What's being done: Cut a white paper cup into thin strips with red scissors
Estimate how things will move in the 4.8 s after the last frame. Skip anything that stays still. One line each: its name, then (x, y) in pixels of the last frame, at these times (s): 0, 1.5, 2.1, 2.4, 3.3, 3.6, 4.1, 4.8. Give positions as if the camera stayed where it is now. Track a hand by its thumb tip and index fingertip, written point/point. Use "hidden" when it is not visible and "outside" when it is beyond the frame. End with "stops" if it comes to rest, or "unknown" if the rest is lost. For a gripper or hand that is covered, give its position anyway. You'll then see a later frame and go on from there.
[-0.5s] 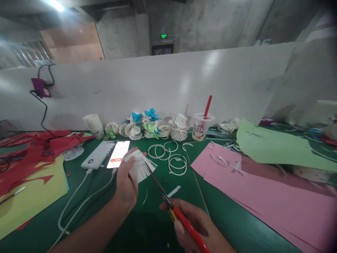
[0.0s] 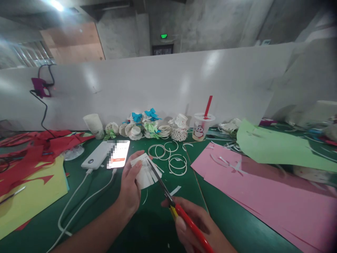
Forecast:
white paper cup: (146, 171) (141, 165) (143, 164) (142, 164) (142, 164) (142, 164) (141, 164) (144, 168)
left hand: (140, 161)/(142, 152) (137, 155)/(141, 153) (135, 156)/(137, 148) (135, 156)/(136, 148) (136, 157)/(136, 150) (136, 156)/(137, 150) (135, 157)/(135, 149) (140, 160)/(138, 151)
right hand: (172, 212)/(163, 207) (175, 215)/(164, 208) (166, 221)/(161, 199) (164, 218)/(158, 200) (165, 218)/(156, 205) (164, 219)/(157, 203) (165, 217)/(155, 209) (168, 223)/(159, 208)

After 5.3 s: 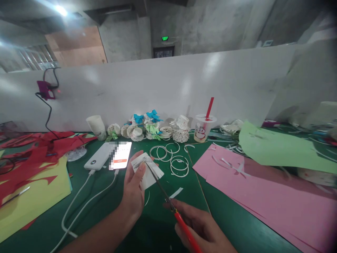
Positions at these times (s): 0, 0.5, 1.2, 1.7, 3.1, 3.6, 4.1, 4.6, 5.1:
white paper cup: (148, 170) (148, 170) (138, 164) (143, 166) (144, 166) (146, 169) stops
left hand: (143, 163)/(141, 153) (141, 161)/(143, 153) (129, 155)/(135, 151) (135, 158)/(139, 153) (138, 158)/(140, 153) (141, 161)/(141, 153) stops
right hand: (173, 219)/(161, 211) (175, 219)/(165, 210) (170, 229)/(161, 212) (172, 226)/(162, 209) (169, 221)/(160, 208) (169, 224)/(161, 208) (170, 219)/(160, 213) (170, 222)/(162, 207) (172, 216)/(161, 210)

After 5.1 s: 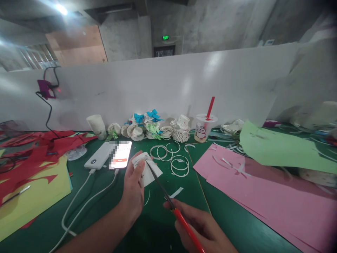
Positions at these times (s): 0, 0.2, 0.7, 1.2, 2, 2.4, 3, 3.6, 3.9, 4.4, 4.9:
white paper cup: (147, 169) (149, 169) (142, 165) (144, 165) (144, 166) (144, 166) (147, 169) (146, 169) (147, 169) (147, 168) (142, 164)
left hand: (143, 160)/(143, 153) (144, 160)/(147, 155) (137, 154)/(142, 153) (138, 156)/(143, 154) (139, 157)/(142, 154) (139, 157)/(142, 154) (142, 160)/(142, 154) (139, 160)/(142, 154) (140, 160)/(143, 155) (139, 159)/(143, 153) (134, 155)/(138, 152)
right hand: (173, 216)/(162, 210) (174, 215)/(163, 210) (170, 229)/(161, 213) (168, 230)/(161, 214) (167, 224)/(159, 215) (168, 227)/(161, 217) (167, 223)/(160, 212) (167, 223)/(159, 214) (169, 224)/(160, 219) (172, 225)/(162, 212) (169, 232)/(161, 210)

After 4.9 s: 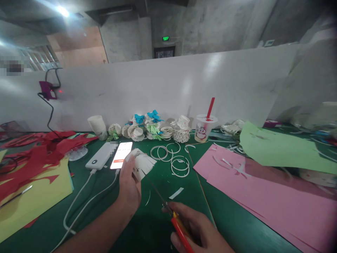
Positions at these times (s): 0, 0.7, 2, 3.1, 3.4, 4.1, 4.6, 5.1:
white paper cup: (142, 164) (145, 165) (149, 169) (143, 165) (141, 163) (144, 164) stops
left hand: (134, 156)/(139, 152) (138, 157)/(141, 153) (141, 161)/(143, 153) (137, 156)/(143, 153) (134, 154)/(138, 150) (137, 156)/(143, 152) stops
right hand: (168, 231)/(161, 210) (168, 228)/(161, 205) (166, 224)/(160, 209) (170, 221)/(162, 212) (168, 222)/(161, 212) (166, 224)/(159, 211) stops

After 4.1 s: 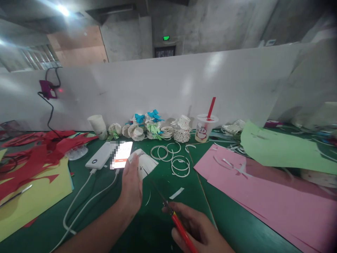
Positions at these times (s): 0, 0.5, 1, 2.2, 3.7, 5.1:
right hand: (168, 225)/(160, 212) (168, 225)/(161, 207) (166, 225)/(160, 207) (167, 234)/(162, 213) (167, 226)/(161, 212) (176, 215)/(162, 210)

